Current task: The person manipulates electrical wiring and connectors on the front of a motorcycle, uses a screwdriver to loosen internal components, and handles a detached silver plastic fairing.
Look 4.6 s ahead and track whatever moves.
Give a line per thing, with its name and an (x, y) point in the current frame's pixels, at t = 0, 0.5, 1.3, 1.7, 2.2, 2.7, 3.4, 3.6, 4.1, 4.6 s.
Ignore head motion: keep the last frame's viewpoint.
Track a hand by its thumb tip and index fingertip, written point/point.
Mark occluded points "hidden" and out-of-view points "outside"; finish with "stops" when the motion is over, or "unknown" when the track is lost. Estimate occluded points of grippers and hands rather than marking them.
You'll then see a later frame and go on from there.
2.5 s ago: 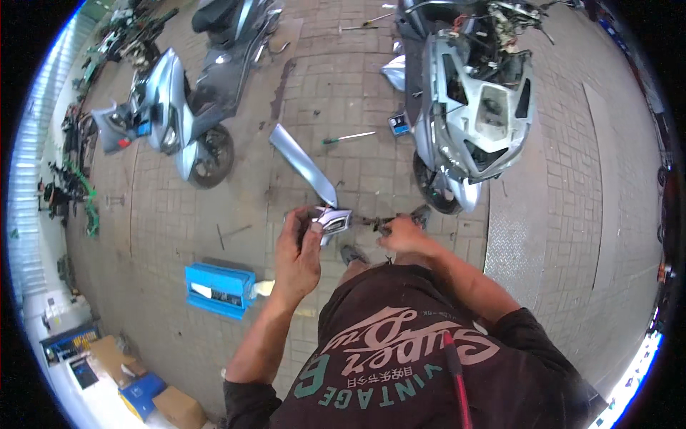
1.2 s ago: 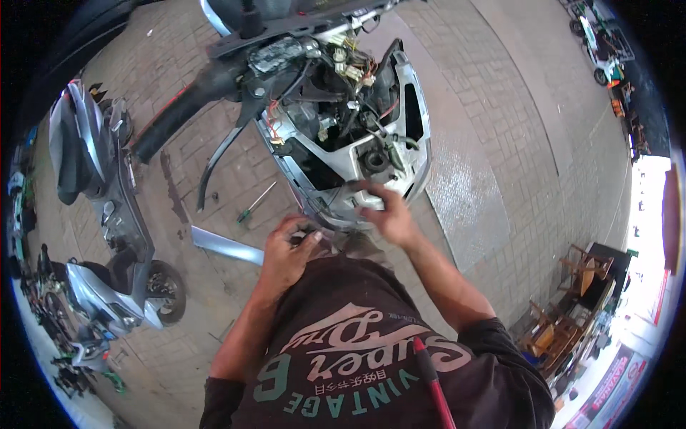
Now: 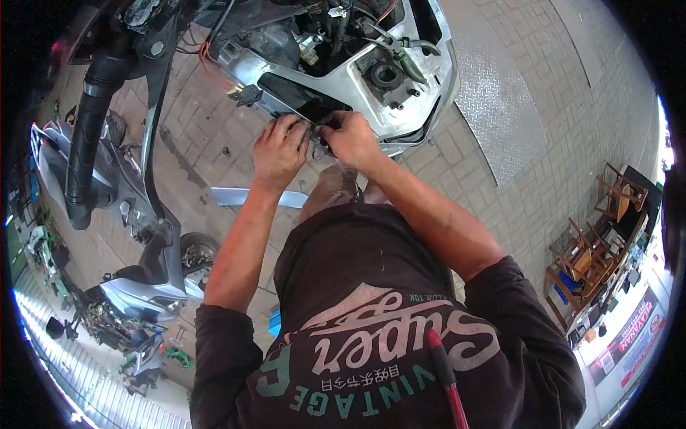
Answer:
thin black wires: (315, 131) (319, 136) (321, 145) (322, 147) (324, 151) (329, 155) (333, 157) (336, 158) (343, 155) (348, 155)
left hand: (305, 133)/(304, 124) (308, 140)/(307, 129) (312, 146)/(312, 143) (314, 148)/(315, 147) (316, 157)/(318, 159) (318, 163)/(322, 159) (326, 161)/(328, 163) (331, 164)/(331, 167) (339, 163)/(336, 168) (342, 159)/(339, 166)
right hand: (320, 127)/(324, 126) (321, 142)/(316, 142) (320, 142)/(316, 147) (325, 153)/(327, 152) (327, 172)/(330, 162) (336, 172)/(336, 162) (341, 172)/(340, 160) (346, 173)/(344, 162) (355, 182)/(354, 163) (362, 173)/(359, 162)

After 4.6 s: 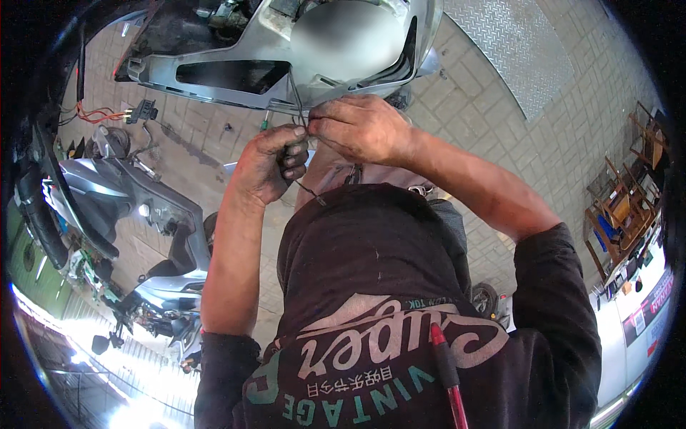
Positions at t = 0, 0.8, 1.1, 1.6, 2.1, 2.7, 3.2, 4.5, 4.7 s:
thin black wires: (302, 120) (313, 112) (312, 109) (313, 110) (315, 111) (309, 112) stops
left hand: (297, 127)/(296, 135) (312, 121)/(314, 123) (316, 116)/(319, 121) (314, 117)/(317, 115) (316, 116)/(320, 115) (312, 113)/(315, 117) (308, 113)/(312, 118) (307, 118)/(315, 126) (307, 123)/(317, 132)
right hand: (327, 137)/(315, 126) (336, 130)/(331, 106) (338, 130)/(333, 118) (336, 120)/(345, 121) (332, 115)/(335, 122) (323, 118)/(319, 129) (329, 125)/(332, 116) (329, 115)/(329, 126) (337, 121)/(332, 123)

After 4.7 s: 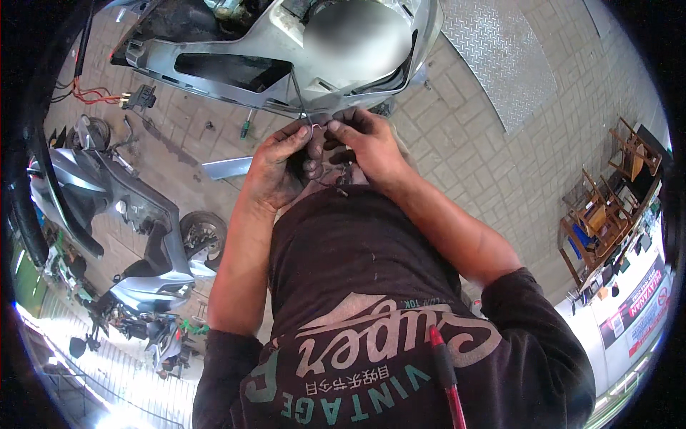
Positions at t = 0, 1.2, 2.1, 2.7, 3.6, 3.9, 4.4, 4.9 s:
black electrical tape roll: hidden hidden hidden hidden (323, 65) (307, 125) (296, 133) (295, 135)
thin black wires: (307, 117) (293, 122) (290, 124) (288, 121) (289, 111) (286, 117) (279, 132) (278, 134)
left hand: (304, 124)/(313, 134) (284, 137)/(280, 132) (276, 136)/(281, 131) (292, 137)/(287, 132) (285, 130)/(279, 128) (287, 140)/(284, 130) (275, 152)/(262, 135) (276, 152)/(272, 136)
right hand: (332, 125)/(326, 126) (285, 118)/(292, 121) (281, 113)/(287, 114) (282, 116)/(289, 116) (321, 84)/(329, 61) (310, 127)/(317, 127) (288, 133)/(300, 129) (285, 137)/(304, 131)

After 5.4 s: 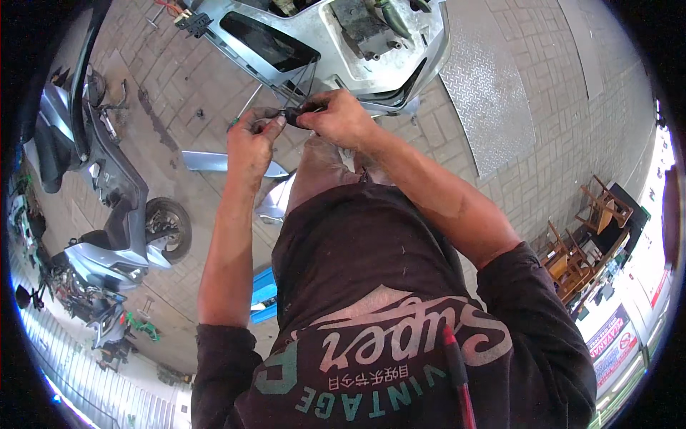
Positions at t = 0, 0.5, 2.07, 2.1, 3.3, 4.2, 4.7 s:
black electrical tape roll: (301, 116) (302, 116) (272, 89) (270, 92) (292, 103) (274, 88) (318, 109)
right hand: (301, 120)/(308, 116) (297, 116)/(305, 117) (285, 80)/(273, 84) (287, 78)/(274, 84) (300, 72)/(288, 91) (273, 96)/(271, 92) (299, 116)/(317, 113)

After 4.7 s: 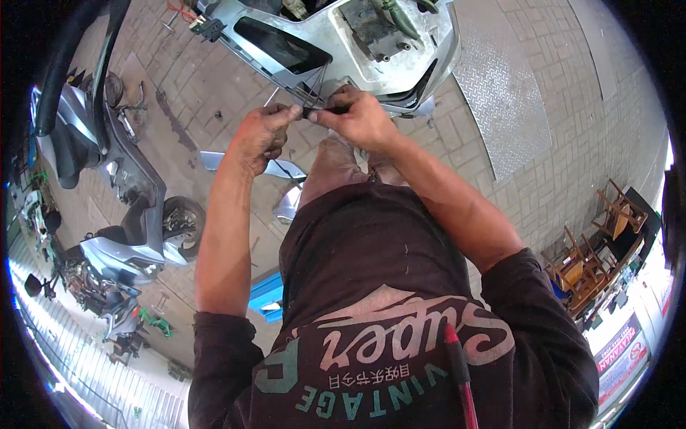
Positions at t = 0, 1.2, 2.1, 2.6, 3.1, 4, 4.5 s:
black electrical tape roll: (330, 109) (343, 122) (346, 22) (365, 30) (365, 30) (367, 104) (333, 137)
thin black wires: (305, 105) (324, 100) (292, 90) (302, 99) (299, 108) (304, 114) (311, 132)
left hand: (298, 114)/(298, 118) (319, 113)/(313, 116) (287, 101)/(280, 104) (288, 121)/(289, 114) (318, 117)/(274, 83) (296, 136)/(304, 134) (306, 155)/(311, 153)
right hand: (311, 116)/(330, 114) (327, 118)/(320, 118) (345, 41)/(340, 16) (315, 87)/(320, 95) (322, 97)/(340, 93) (361, 122)/(368, 112) (324, 141)/(330, 141)

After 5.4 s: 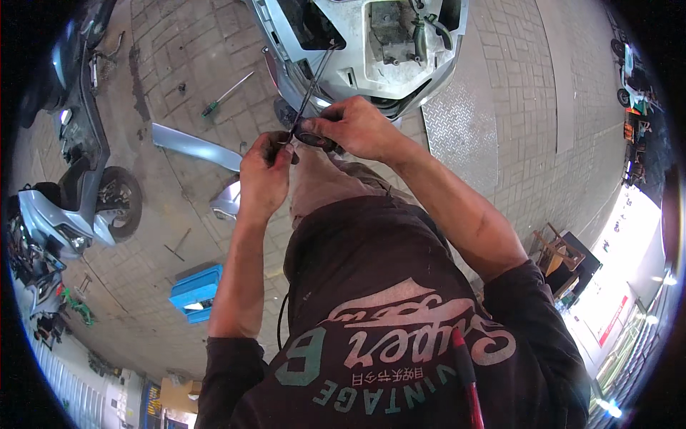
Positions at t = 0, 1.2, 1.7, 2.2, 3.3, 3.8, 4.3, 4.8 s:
black electrical tape roll: (312, 134) (315, 122) (284, 97) (319, 117) (289, 90) (323, 109) (298, 76) (325, 103)
thin black wires: (299, 118) (304, 113) (323, 69) (300, 104) (307, 83) (300, 96) (328, 62) (311, 88)
left hand: (286, 149)/(285, 133) (294, 129)/(292, 133) (283, 129)/(281, 118) (287, 123)/(286, 124) (296, 115)/(290, 109) (284, 108)/(284, 108) (295, 108)/(292, 105) (297, 102)/(294, 105)
right hand: (307, 124)/(322, 132) (313, 133)/(312, 124) (289, 90)/(281, 95) (306, 125)/(322, 115) (295, 105)/(304, 84) (307, 111)/(319, 107) (293, 73)/(288, 71) (309, 104)/(320, 93)

